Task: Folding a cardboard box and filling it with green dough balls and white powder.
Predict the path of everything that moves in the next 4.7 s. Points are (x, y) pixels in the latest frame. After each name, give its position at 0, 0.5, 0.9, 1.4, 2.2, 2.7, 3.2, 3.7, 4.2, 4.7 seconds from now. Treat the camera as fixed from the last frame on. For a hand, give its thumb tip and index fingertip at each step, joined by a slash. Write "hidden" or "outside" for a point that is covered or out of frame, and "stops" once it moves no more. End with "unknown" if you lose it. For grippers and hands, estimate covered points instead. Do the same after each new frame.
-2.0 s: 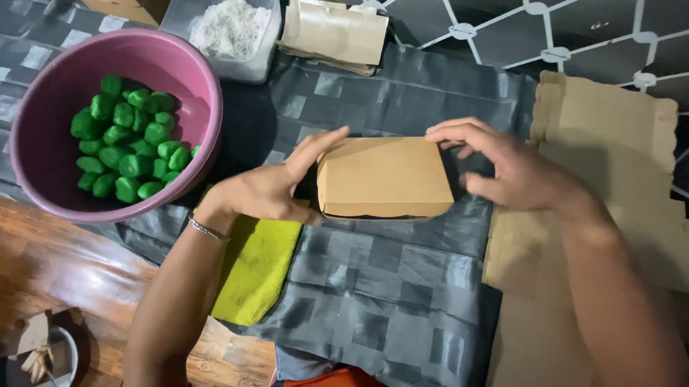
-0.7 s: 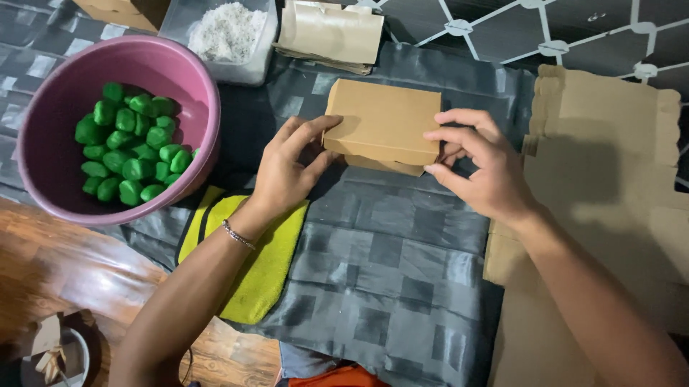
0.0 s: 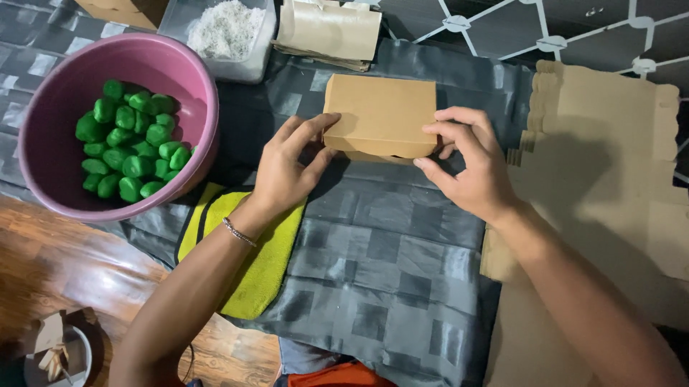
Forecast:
folded brown cardboard box: (380, 117) (380, 117) (379, 117) (382, 115) (382, 115) (382, 115) (366, 121) (391, 121) (385, 117) (380, 118)
left hand: (333, 149)/(334, 116) (332, 149)/(335, 118) (341, 163)/(336, 119) (369, 187)/(372, 125) (351, 174)/(360, 133) (421, 148)/(433, 125) (432, 101)/(429, 80) (396, 88)/(405, 47) (380, 157)/(329, 58) (356, 178)/(291, 96)
right hand: (423, 155)/(428, 127) (425, 151)/(427, 131) (423, 159)/(423, 134) (391, 184)/(382, 143) (400, 195)/(400, 158) (455, 156)/(470, 117) (451, 162)/(484, 107) (422, 178)/(444, 123) (402, 195)/(425, 129) (402, 200)/(424, 130)

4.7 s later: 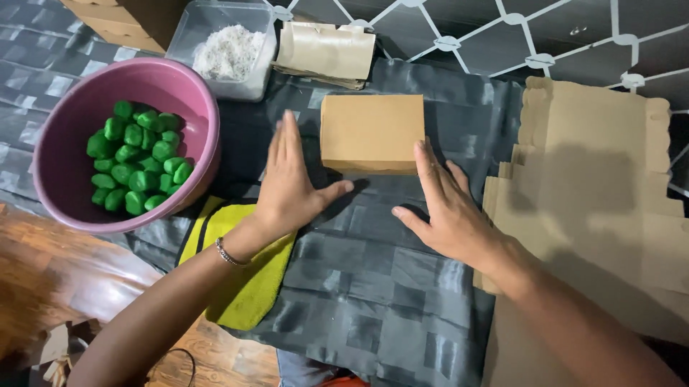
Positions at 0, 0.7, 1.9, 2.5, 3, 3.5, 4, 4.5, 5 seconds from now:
folded brown cardboard box: (372, 133) (376, 133) (379, 142) (46, 36) (65, 43) (93, 54) (99, 41) (104, 30) (102, 36)
left hand: (351, 190)/(288, 113) (374, 134)/(328, 77) (352, 161)/(314, 118) outside/(32, 46) unknown
right hand: (395, 211)/(415, 144) (396, 210)/(415, 145) (407, 208)/(418, 159) (409, 209)/(415, 168) (420, 199)/(427, 159) (419, 200)/(424, 162) (409, 206)/(412, 167) (410, 209)/(408, 174) (407, 211)/(404, 176)

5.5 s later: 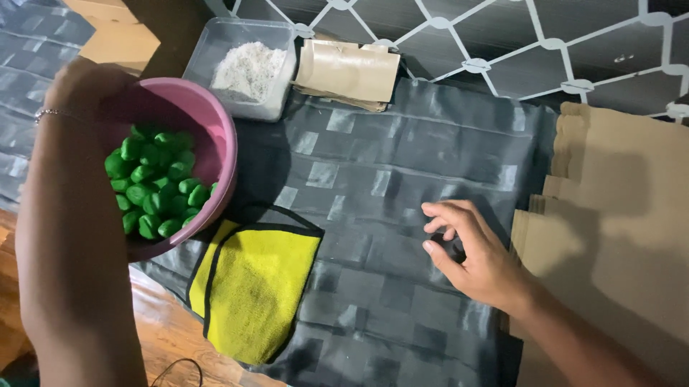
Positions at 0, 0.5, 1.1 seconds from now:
left hand: (125, 114)/(122, 98) (127, 122)/(120, 98) (137, 53)/(92, 65)
right hand: (429, 245)/(426, 210) (428, 244)/(423, 210) (435, 237)/(438, 218)

